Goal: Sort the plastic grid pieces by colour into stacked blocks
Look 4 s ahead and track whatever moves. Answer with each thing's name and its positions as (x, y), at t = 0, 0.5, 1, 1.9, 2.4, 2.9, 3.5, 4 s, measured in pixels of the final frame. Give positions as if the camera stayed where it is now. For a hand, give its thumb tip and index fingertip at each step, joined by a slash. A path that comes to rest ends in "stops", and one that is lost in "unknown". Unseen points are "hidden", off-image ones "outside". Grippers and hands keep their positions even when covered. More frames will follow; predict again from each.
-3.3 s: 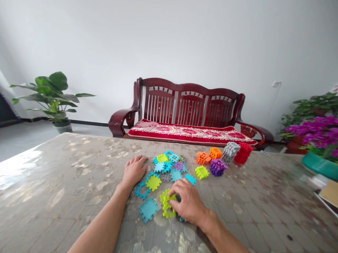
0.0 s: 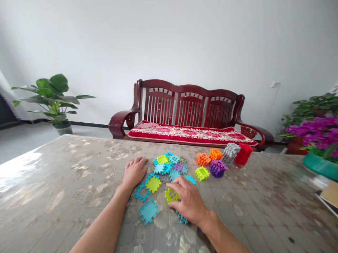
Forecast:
lime green window grid piece: (172, 196) (186, 183) (184, 182) (203, 171) stops
teal open frame piece: (183, 216) (183, 216) (183, 216) (183, 216) (183, 216) (183, 216) (174, 205) hidden
right hand: (173, 201)/(167, 188) (194, 184)/(186, 180) (191, 189)/(184, 173) (205, 172)/(209, 161) (205, 174)/(209, 163) (184, 192)/(186, 174) (173, 183)/(177, 169) (152, 191)/(150, 184)

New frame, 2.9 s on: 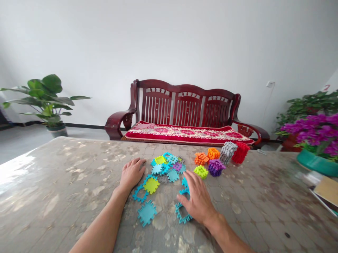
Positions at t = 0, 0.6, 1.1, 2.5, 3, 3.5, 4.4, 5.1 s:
lime green solid square piece: (152, 186) (152, 186) (149, 185) (178, 176) (179, 176) (178, 176) (173, 178) (198, 168)
teal open frame piece: (183, 212) (171, 205) hidden (170, 205) stops
right hand: (182, 192)/(184, 174) (171, 183)/(175, 169) (150, 192)/(148, 185) (182, 184)/(180, 169) (183, 184)/(181, 170) (182, 183)/(180, 169) (178, 185)/(175, 168) (196, 171)/(201, 162)

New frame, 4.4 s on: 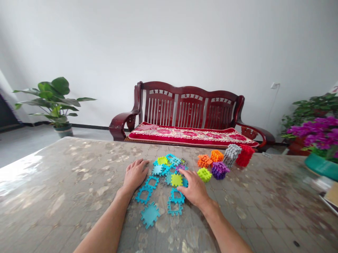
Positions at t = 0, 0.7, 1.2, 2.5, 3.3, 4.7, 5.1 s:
lime green solid square piece: (176, 180) (202, 171) (204, 173) stops
lime green open frame piece: hidden hidden hidden (177, 162) (177, 163) (179, 169) (204, 167)
left hand: (146, 168)/(148, 163) (146, 168)/(148, 162) (145, 168)/(148, 162) (152, 168)/(155, 164) stops
right hand: (181, 187)/(178, 170) (200, 173)/(204, 165) (205, 174)/(209, 168) (179, 170)/(176, 170) (179, 159)/(177, 156) (180, 175)/(184, 164) (206, 172)/(209, 163)

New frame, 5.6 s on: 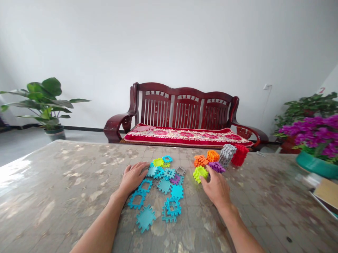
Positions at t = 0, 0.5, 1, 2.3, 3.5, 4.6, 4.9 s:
lime green solid square piece: (158, 162) (158, 162) (158, 162) (159, 162) (170, 174) (200, 169) (199, 170)
right hand: (203, 177)/(207, 166) (200, 181)/(209, 165) (200, 179)/(207, 166) (166, 164)/(158, 157) (172, 179)/(172, 166) (198, 172)/(206, 163) (198, 170)/(206, 162)

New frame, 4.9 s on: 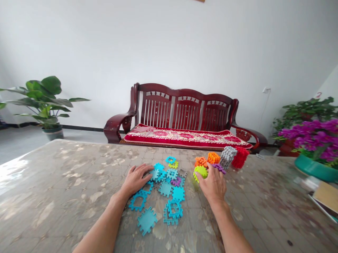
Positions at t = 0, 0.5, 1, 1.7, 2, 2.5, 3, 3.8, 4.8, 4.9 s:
lime green lattice piece: (173, 165) (173, 165) (171, 163) (171, 171) (174, 173) (173, 174) (174, 175) hidden (201, 171) (201, 171)
blue open frame piece: (171, 160) (171, 160) (171, 160) (170, 173) (168, 191) stops
right hand: (199, 172)/(207, 164) (182, 171)/(178, 167) (172, 166)/(176, 162) (181, 170)/(177, 168) (183, 176)/(179, 174) (179, 176)/(178, 170) (178, 180)/(178, 170) unknown

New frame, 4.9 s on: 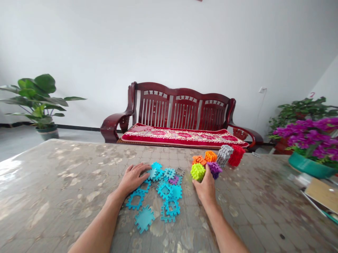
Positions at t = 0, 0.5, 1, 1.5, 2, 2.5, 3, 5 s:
purple window grid piece: (174, 180) (174, 180) (174, 180) (174, 179) (183, 171) (215, 163) (213, 166) (213, 166)
left hand: (149, 174)/(151, 169) (149, 174)/(151, 169) (149, 174)/(151, 169) (149, 174)/(151, 169) (148, 174)/(151, 169) (149, 174)/(151, 169) (148, 174)/(151, 168) (139, 166)/(136, 157)
right hand: (196, 178)/(206, 164) (180, 183)/(177, 178) (176, 183)/(175, 179) (177, 183)/(176, 173) (190, 176)/(190, 165) (219, 165)/(224, 157) (218, 163)/(217, 158) (216, 182)/(225, 173)

